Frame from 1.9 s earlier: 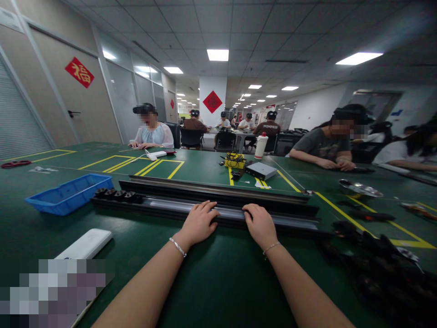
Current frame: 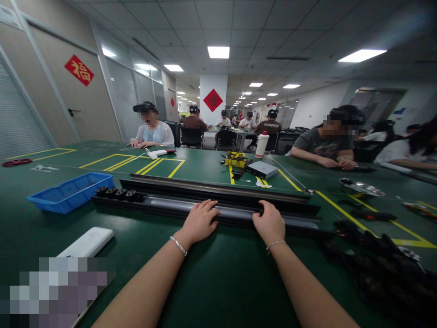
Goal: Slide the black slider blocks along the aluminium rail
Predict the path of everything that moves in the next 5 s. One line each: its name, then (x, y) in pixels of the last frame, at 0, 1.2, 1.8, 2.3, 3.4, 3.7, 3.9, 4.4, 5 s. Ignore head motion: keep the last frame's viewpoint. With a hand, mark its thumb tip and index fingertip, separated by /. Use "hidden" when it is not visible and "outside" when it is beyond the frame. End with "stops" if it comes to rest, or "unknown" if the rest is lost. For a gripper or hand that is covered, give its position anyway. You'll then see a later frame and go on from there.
black slider block: (262, 211) (272, 212) (278, 212) (287, 213) (288, 212) stops
right hand: (260, 213)/(259, 202) (272, 214)/(269, 204) (277, 215)/(274, 205) (286, 216)/(285, 205) (287, 215)/(285, 204) (286, 214)/(292, 207) (286, 214)/(290, 206) (287, 214)/(289, 205) (284, 213)/(294, 207)

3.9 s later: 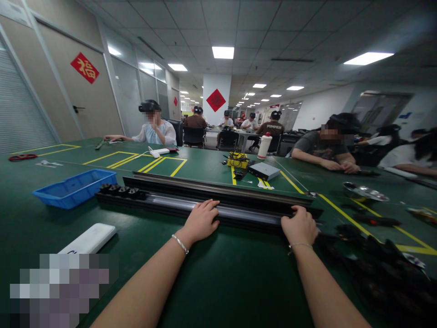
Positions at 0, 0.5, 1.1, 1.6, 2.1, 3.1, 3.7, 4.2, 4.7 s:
black slider block: (294, 214) (292, 213) (293, 215) (294, 214) (306, 219) (327, 224) hidden hidden hidden
left hand: (217, 222)/(219, 218) (217, 222)/(218, 218) (218, 222)/(218, 218) (217, 221)/(217, 218) (217, 221)/(217, 217) (217, 222)/(218, 218) (217, 221)/(218, 218) (219, 220)/(218, 217) (187, 197)/(187, 194)
right hand: (288, 216)/(292, 209) (289, 217)/(291, 207) (286, 215)/(296, 209) (288, 216)/(296, 208) (301, 222)/(301, 215) (320, 226)/(327, 217) (314, 217)/(318, 209) (307, 216)/(317, 212) (305, 218)/(312, 213)

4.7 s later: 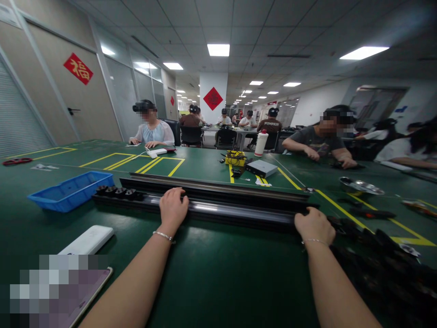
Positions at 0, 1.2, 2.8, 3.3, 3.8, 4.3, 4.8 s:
black slider block: (137, 196) hidden hidden (124, 201) (129, 200) (137, 201) (148, 201)
right hand: (302, 214)/(309, 209) (304, 218)/(305, 213) (308, 218)/(315, 217) (285, 212)/(279, 212) stops

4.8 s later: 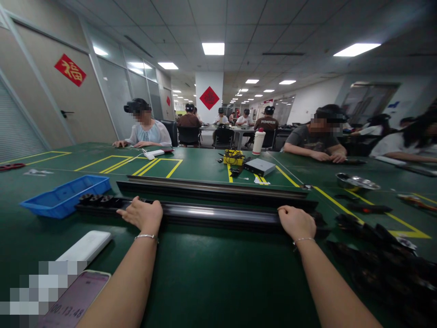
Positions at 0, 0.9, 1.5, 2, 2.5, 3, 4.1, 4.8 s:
black slider block: (145, 204) (168, 207) (174, 209) (179, 209) (191, 211) (192, 214) (204, 215) (205, 215)
left hand: (155, 201)/(136, 199) (170, 208)/(163, 198) (177, 210)/(169, 204) (179, 211)/(175, 208) (190, 214)/(186, 209) (193, 218)/(185, 213) (205, 220)/(198, 218) (208, 221)/(199, 217)
right hand: (284, 210)/(278, 211) (281, 211)/(277, 211) (282, 215)/(280, 207) (283, 217)/(280, 208) (286, 219)/(281, 211) (288, 223)/(283, 214) stops

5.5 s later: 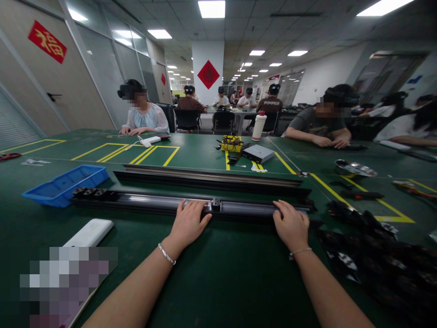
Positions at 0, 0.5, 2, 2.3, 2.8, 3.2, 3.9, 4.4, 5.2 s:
black slider block: (216, 205) (227, 207) (246, 207) (251, 209) (262, 209) (272, 208) (280, 207) (286, 206) (310, 207)
left hand: (210, 214)/(209, 204) (219, 229)/(222, 212) (219, 227)/(227, 214) (219, 227)/(227, 214) (218, 228)/(227, 213) (218, 227)/(226, 213) (218, 227)/(226, 213) (216, 224)/(224, 212) (198, 203)/(199, 196)
right hand: (278, 210)/(273, 203) (276, 210)/(273, 202) (244, 219)/(238, 211) (245, 217)/(245, 210) (252, 211)/(254, 210) (266, 207)/(265, 200) (276, 209)/(280, 196) (281, 208)/(288, 195) (305, 209)/(313, 202)

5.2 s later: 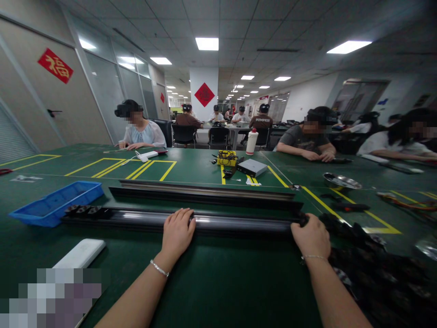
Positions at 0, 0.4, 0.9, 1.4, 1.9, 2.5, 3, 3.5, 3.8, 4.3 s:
black slider block: (302, 220) (305, 221) (306, 221) (310, 224) (315, 226) (328, 233) hidden hidden hidden hidden
left hand: (193, 219)/(195, 211) (193, 219)/(194, 212) (192, 219)/(193, 212) (194, 220)/(197, 213) (194, 220)/(197, 214) (194, 221)/(197, 213) (194, 220)/(197, 213) (173, 214)/(174, 205) (141, 203)/(124, 193) (112, 212)/(113, 211)
right hand: (298, 222)/(306, 215) (307, 223)/(307, 216) (308, 223)/(307, 217) (310, 225)/(306, 219) (313, 229)/(305, 220) (323, 233)/(321, 226) (298, 215)/(297, 209) (253, 223)/(249, 215) stops

